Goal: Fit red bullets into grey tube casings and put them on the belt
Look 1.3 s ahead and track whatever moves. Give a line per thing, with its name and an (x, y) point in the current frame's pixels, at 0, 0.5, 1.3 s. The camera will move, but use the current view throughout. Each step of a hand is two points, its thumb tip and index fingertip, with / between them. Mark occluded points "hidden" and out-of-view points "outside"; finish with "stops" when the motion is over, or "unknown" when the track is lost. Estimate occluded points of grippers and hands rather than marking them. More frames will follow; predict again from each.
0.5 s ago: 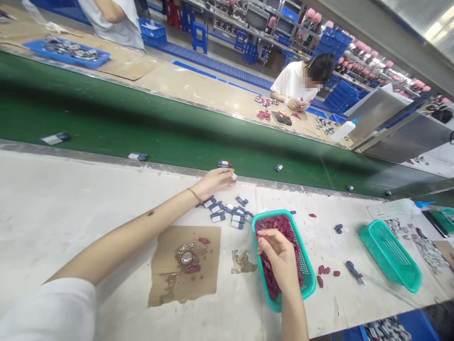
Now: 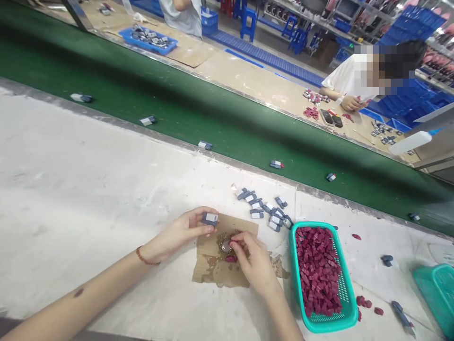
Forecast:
grey tube casing: (210, 219) (209, 229) (213, 240)
left hand: (220, 226)/(220, 216) (213, 230)/(218, 227) (214, 241)/(214, 243)
right hand: (234, 242)/(230, 245) (226, 245)/(225, 253) (229, 232)/(226, 236)

